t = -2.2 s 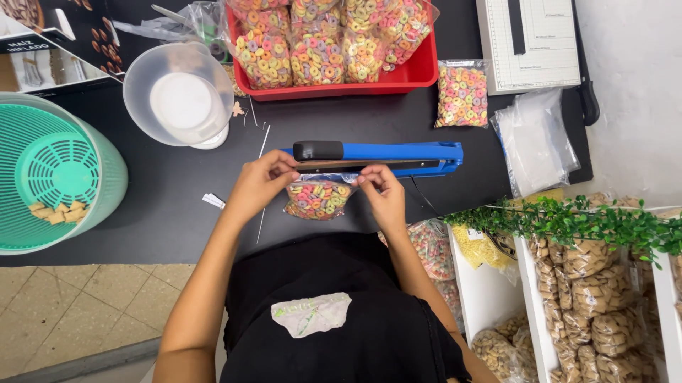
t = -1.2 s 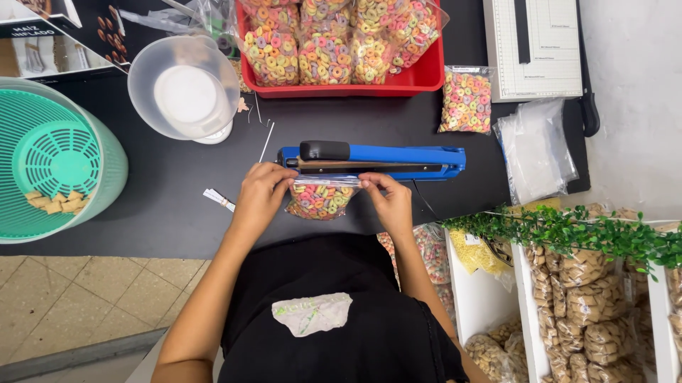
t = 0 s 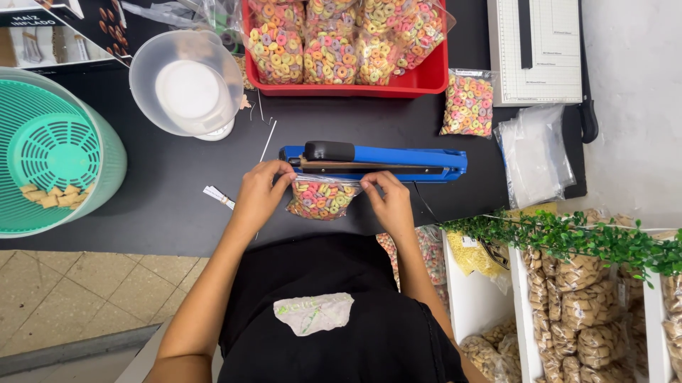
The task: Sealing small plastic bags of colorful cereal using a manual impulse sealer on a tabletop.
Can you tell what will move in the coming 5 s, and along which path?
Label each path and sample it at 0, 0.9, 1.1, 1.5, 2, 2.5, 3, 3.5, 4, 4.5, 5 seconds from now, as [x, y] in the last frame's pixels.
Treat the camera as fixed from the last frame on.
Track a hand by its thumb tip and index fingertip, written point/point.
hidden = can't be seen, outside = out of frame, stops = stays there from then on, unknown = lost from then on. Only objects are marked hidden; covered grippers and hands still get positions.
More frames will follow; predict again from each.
left hand: [293, 174]/[293, 173] [291, 177]/[293, 177] [290, 176]/[292, 177] [289, 175]/[291, 174] [291, 174]/[292, 177] [331, 178]/[336, 170] [325, 176]/[325, 174] [331, 174]/[325, 179] [327, 171]/[324, 167] [333, 171]/[337, 160] [331, 163]/[338, 156]
right hand: [363, 184]/[361, 183] [296, 181]/[294, 170] [300, 179]/[301, 175] [340, 180]/[338, 178] [364, 178]/[362, 182] [365, 178]/[363, 182] [388, 176]/[384, 176] [357, 177]/[361, 167] [360, 169]/[371, 164] [365, 168]/[374, 163] [368, 168]/[375, 168]

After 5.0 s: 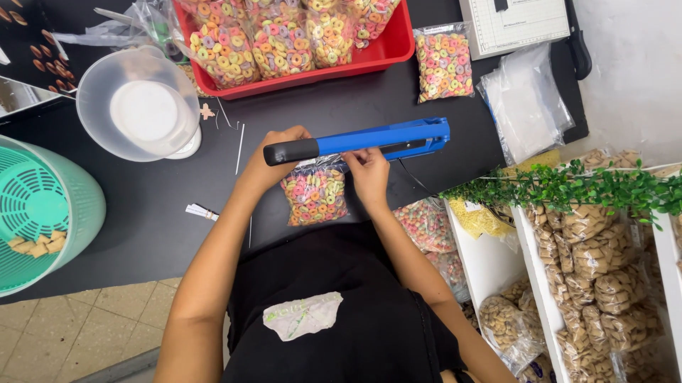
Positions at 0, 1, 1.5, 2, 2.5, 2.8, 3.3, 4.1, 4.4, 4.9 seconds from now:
small clear bag of colorful cereal rings: [315, 193] [317, 191] [318, 190] [324, 190] [331, 190] [330, 190] [326, 189] stops
left hand: [303, 157]/[308, 149] [302, 154]/[311, 150] [296, 164]/[300, 153] [301, 179]/[298, 171] [314, 199]/[319, 187] [319, 189]/[318, 190] stops
right hand: [345, 154]/[352, 152] [351, 155]/[355, 151] [349, 157]/[358, 155] [364, 174]/[374, 172] [362, 192]/[367, 185] [364, 187]/[366, 180] [331, 188]/[329, 187] stops

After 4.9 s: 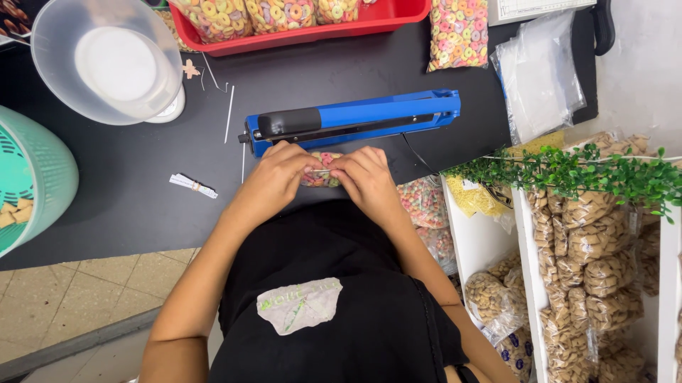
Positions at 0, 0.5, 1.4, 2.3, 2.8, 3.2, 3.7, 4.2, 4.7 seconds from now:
left hand: [312, 168]/[318, 169] [319, 172]/[318, 170] [316, 168]/[315, 168] [312, 166]/[310, 167] [313, 167]/[312, 168] [312, 168]/[310, 168] [309, 167]/[308, 166] stops
right hand: [331, 172]/[329, 169] [332, 172]/[330, 169] [356, 163]/[350, 167] [362, 170]/[363, 164] [363, 163]/[364, 161] [364, 162]/[361, 161] [370, 157]/[373, 158] [312, 166]/[317, 165] [340, 160]/[342, 161]

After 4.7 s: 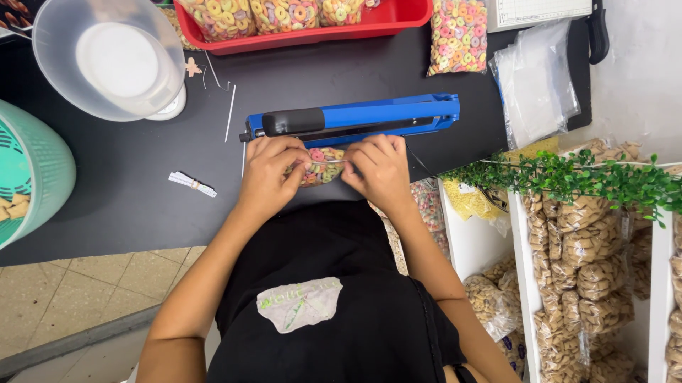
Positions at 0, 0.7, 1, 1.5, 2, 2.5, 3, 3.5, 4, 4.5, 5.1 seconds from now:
right hand: [343, 159]/[345, 161] [345, 162]/[345, 156] [310, 162]/[315, 164] [348, 157]/[348, 158] [381, 151]/[379, 152] [359, 157]/[355, 158] [352, 165]/[359, 144] [355, 162]/[363, 152] [353, 163]/[355, 154] [354, 160]/[354, 152] [358, 158]/[358, 160]

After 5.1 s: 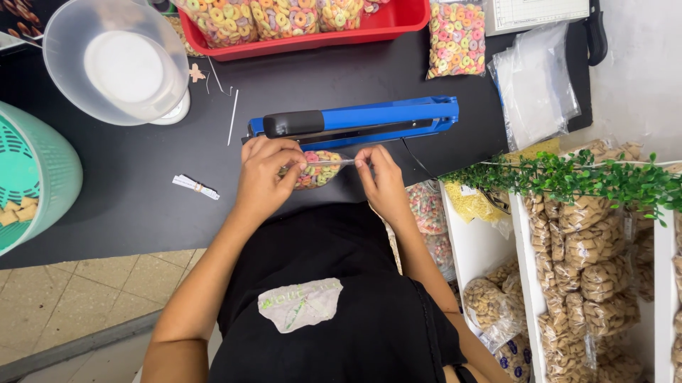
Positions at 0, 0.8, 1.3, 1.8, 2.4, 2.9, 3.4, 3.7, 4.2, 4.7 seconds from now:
small clear bag of colorful cereal rings: [318, 168] [308, 172] [315, 169] [314, 168] [303, 173] [296, 172] [297, 173] [297, 173] [307, 173] [305, 172]
left hand: [303, 165]/[303, 164] [302, 166]/[301, 166] [303, 167]/[304, 164] [300, 166]/[301, 164] [300, 172]/[300, 165] [273, 157]/[266, 147] [282, 170]/[280, 156] [278, 164]/[278, 159] [310, 168]/[311, 161] [299, 162]/[295, 164]
right hand: [358, 161]/[357, 162] [308, 163]/[313, 164] [346, 157]/[346, 161] [366, 155]/[362, 155] [308, 167]/[310, 169] [311, 166]/[312, 167] stops

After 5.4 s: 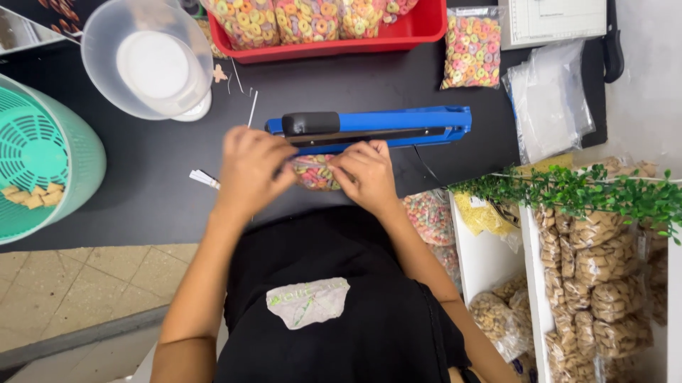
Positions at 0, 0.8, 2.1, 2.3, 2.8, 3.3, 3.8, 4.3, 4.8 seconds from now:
small clear bag of colorful cereal rings: [318, 172] [314, 174] [332, 172] [336, 175] [354, 184] [354, 188] [356, 181] [364, 178] [367, 178]
left hand: [295, 161]/[294, 152] [241, 141]/[244, 146] [321, 165]/[325, 164] [326, 169]/[330, 166] [339, 184]/[344, 184] [346, 168]/[357, 157] [323, 145]/[323, 146] [276, 109]/[284, 98] [270, 109]/[276, 104]
right hand: [329, 166]/[330, 168] [331, 165]/[330, 168] [369, 159]/[367, 164] [378, 158]/[375, 163] [360, 220]/[351, 152] [359, 210]/[359, 158] [365, 191]/[368, 153] [382, 167]/[381, 150] [388, 165]/[385, 151]

